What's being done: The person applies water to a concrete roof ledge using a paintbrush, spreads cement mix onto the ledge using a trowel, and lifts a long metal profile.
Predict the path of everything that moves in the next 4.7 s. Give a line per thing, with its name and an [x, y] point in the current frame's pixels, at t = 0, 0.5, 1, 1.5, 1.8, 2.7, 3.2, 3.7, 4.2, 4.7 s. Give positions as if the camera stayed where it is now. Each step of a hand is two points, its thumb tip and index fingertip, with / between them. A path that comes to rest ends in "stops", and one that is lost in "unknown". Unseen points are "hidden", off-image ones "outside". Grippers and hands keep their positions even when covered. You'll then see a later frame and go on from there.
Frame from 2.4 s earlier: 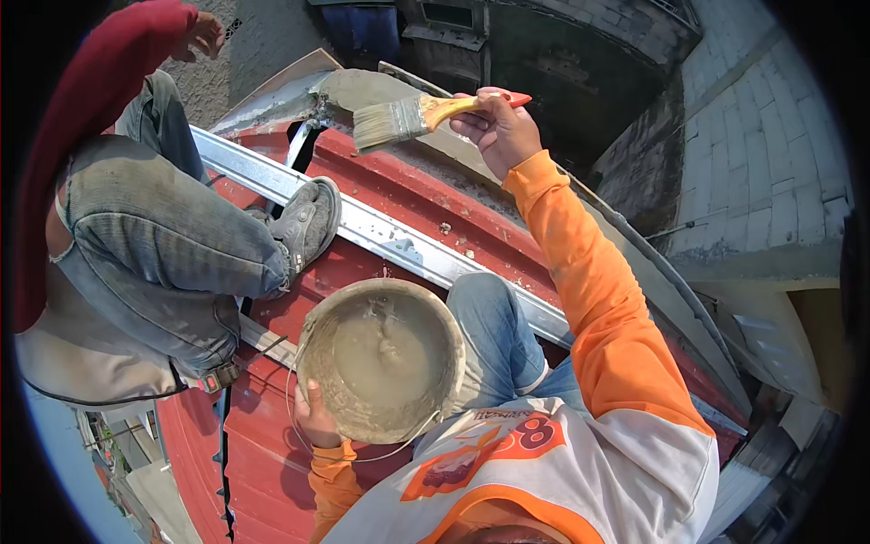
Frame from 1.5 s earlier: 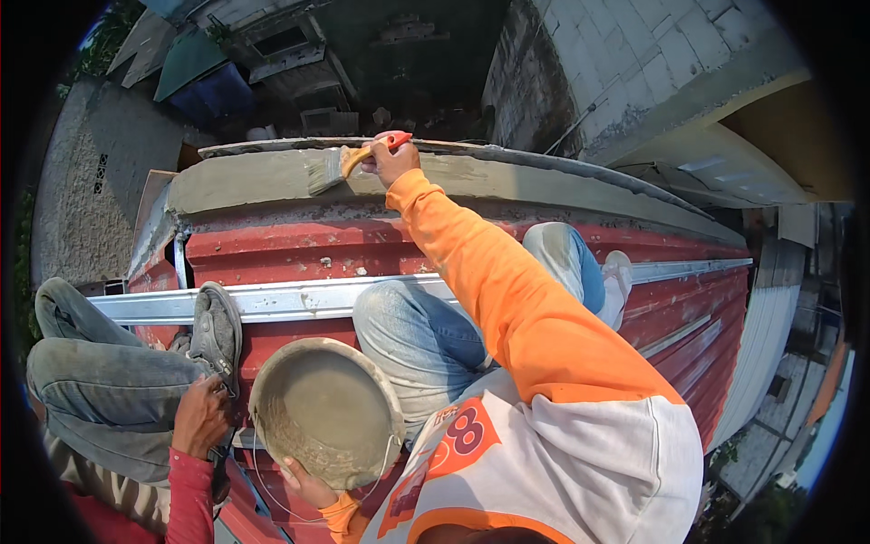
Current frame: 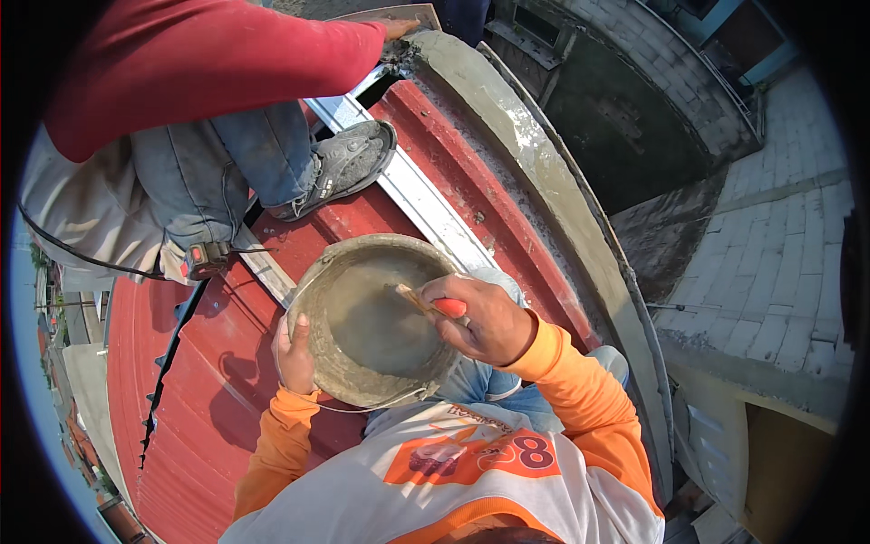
paintbrush with red-tipped yellow handle: [419, 302] [512, 109] [488, 131] [493, 145] [574, 266] [508, 179] [535, 205] [512, 192] [600, 339] [595, 305]
cement-stained bucket with wire handle: [377, 321] [379, 323] [379, 324] [380, 323] [381, 325] [377, 328] [374, 329] [376, 319] [332, 328] [367, 322]
left hand: [302, 315]/[302, 301] [301, 317]/[307, 308] [302, 320]/[310, 314] [300, 318]/[308, 312] [299, 321]/[302, 313] [295, 324]/[300, 312] [292, 326]/[296, 321] [345, 335]/[349, 318] [318, 311]/[314, 308] [328, 324]/[331, 317]
right hand: [443, 310]/[440, 289] [571, 103]/[566, 101] [492, 134]/[495, 124] [513, 186]/[499, 183] [560, 298]/[553, 288] [512, 190]/[511, 184] [547, 252]/[534, 244] [499, 247]/[493, 237] [583, 351]/[579, 340] [592, 328]/[597, 322]

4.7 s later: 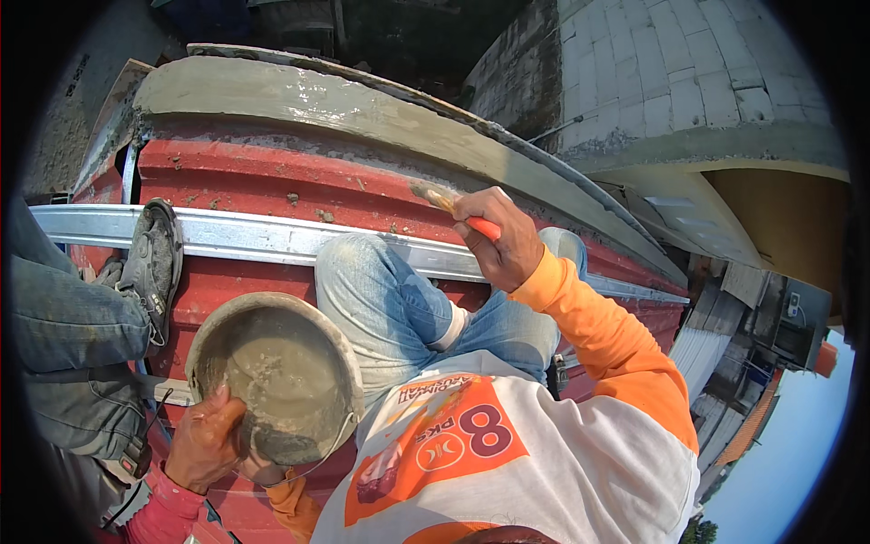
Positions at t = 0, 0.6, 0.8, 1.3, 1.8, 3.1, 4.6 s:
paintbrush with red-tipped yellow handle: [449, 205] [249, 365] [270, 195] [170, 71] [208, 42] [350, 96] [215, 109]
cement-stained bucket with wire handle: [275, 379] [287, 374] [287, 372] [281, 374] [294, 375] [292, 370] [281, 379]
left hand: [247, 412]/[249, 400] [231, 426]/[229, 411] [234, 425]/[236, 408] [233, 423]/[239, 409] [241, 428]/[242, 420] [235, 428]/[240, 416] [236, 428]/[239, 410]
right hand: [464, 232]/[463, 223] [245, 352]/[241, 341] [292, 123]/[293, 139] [191, 34]/[194, 36] [225, 5]/[231, 9] [370, 66]/[374, 71] [274, 94]/[267, 85]

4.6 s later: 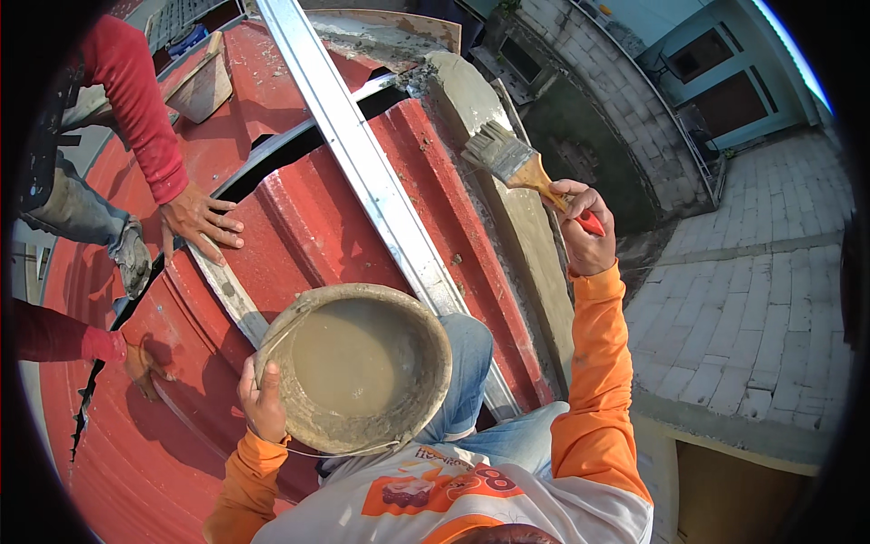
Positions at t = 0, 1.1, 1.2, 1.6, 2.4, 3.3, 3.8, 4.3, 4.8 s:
paintbrush with red-tipped yellow handle: [527, 171] [401, 338] [368, 351] [361, 356] [359, 360] [384, 362] [404, 344] [383, 372] [398, 349]
left hand: [269, 363]/[275, 348] [272, 355]/[276, 344] [275, 357]/[278, 344] [310, 386]/[294, 376] [334, 390]/[314, 369] [337, 391]/[298, 360] [326, 397]/[299, 351] [314, 403]/[298, 358] [302, 401]/[302, 359]
right hand: [564, 215]/[573, 211] [456, 300]/[449, 282] [415, 347]/[407, 337] [418, 364]/[412, 354] [420, 367]/[420, 353] [446, 367]/[448, 356] [468, 357]/[474, 341] [449, 378]/[455, 362] [455, 365]/[463, 348]

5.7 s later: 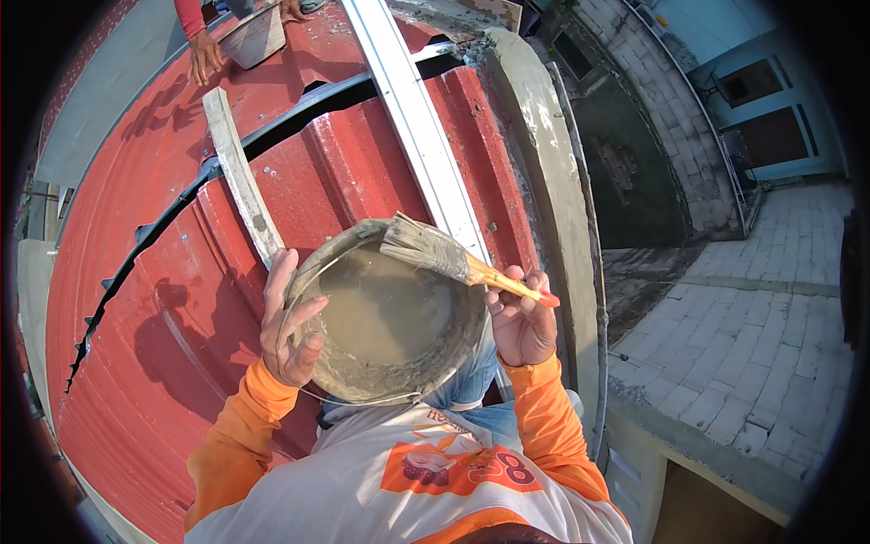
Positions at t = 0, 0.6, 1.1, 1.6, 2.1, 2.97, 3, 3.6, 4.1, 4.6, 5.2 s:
paintbrush with red-tipped yellow handle: [473, 271] [568, 152] [612, 156] [548, 179] [593, 136] [592, 117] [595, 117] [578, 123] [568, 123] [549, 132] [555, 136]
left hand: [318, 338]/[322, 301] [319, 322]/[313, 300] [315, 318]/[309, 294] stops
right hand: [534, 299]/[540, 283] [607, 158]/[598, 161] [645, 165]/[640, 167] [550, 226]/[549, 211] [611, 155]/[614, 148] [625, 113]/[622, 115] [625, 115]/[622, 118] [598, 117]/[604, 122] [585, 122]/[591, 123] [556, 146]/[562, 137] [569, 153]/[573, 142]

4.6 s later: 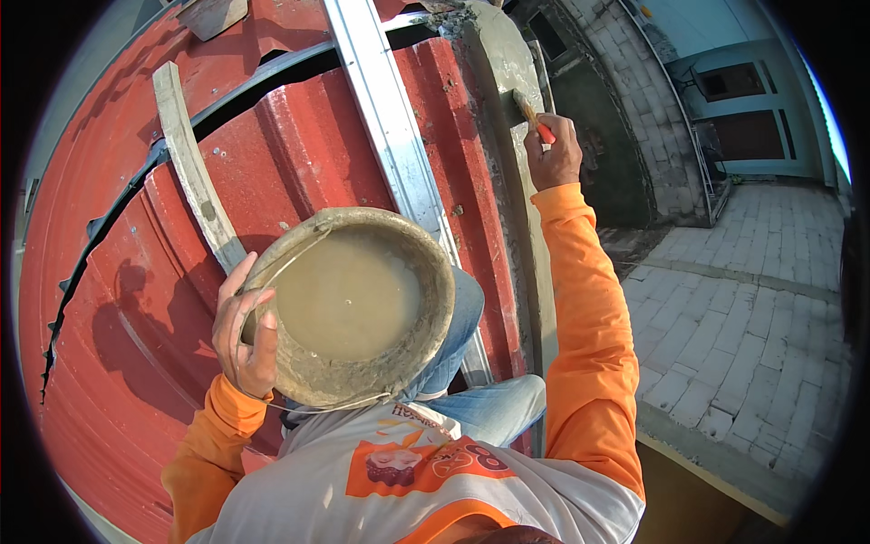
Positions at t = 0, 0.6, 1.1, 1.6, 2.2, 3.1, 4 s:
paintbrush with red-tipped yellow handle: [529, 114] [535, 118] [568, 146] [529, 158] [569, 186] outside [477, 24]
left hand: [270, 316]/[265, 289] [269, 316]/[266, 291] [267, 317]/[262, 292] [266, 318]/[262, 296] [235, 303]/[251, 267] [261, 305]/[264, 284] [264, 300]/[265, 279]
right hand: [535, 130]/[543, 121] [550, 138]/[555, 126] [574, 158]/[580, 149] [546, 185]/[545, 173] [587, 211]/[589, 205] [474, 7]/outside [474, 27]/[479, 22]

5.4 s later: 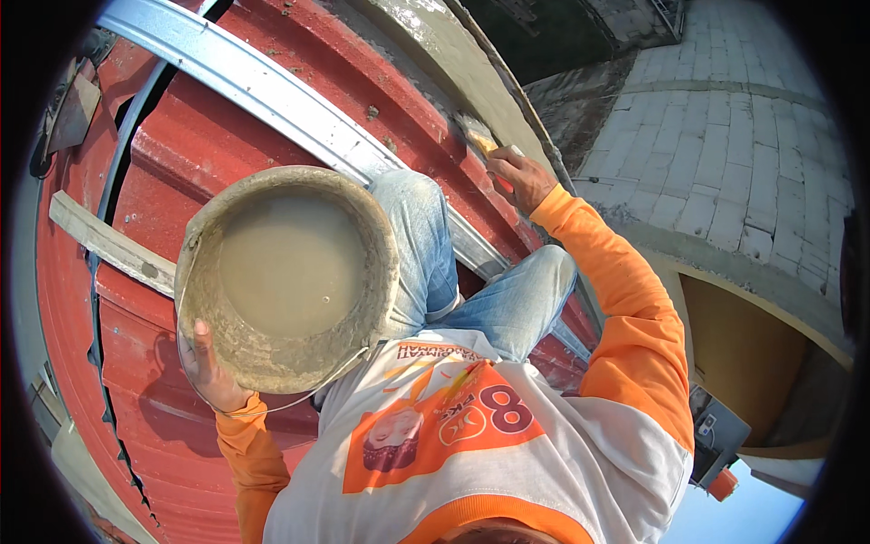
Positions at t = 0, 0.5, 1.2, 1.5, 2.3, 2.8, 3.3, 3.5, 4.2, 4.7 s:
paintbrush with red-tipped yellow handle: [484, 144] [576, 178] [533, 139] [597, 154] [551, 123] outside outside outside outside outside
left hand: [195, 327]/[203, 298] [193, 325]/[199, 289] [196, 325]/[199, 299] [197, 324]/[198, 296] [198, 325]/[206, 300] [210, 323]/[214, 306] stops
right hand: [494, 179]/[489, 168] [616, 177]/[613, 175] [583, 112]/[571, 119] [638, 151]/[629, 155] [546, 69]/[565, 84] unknown

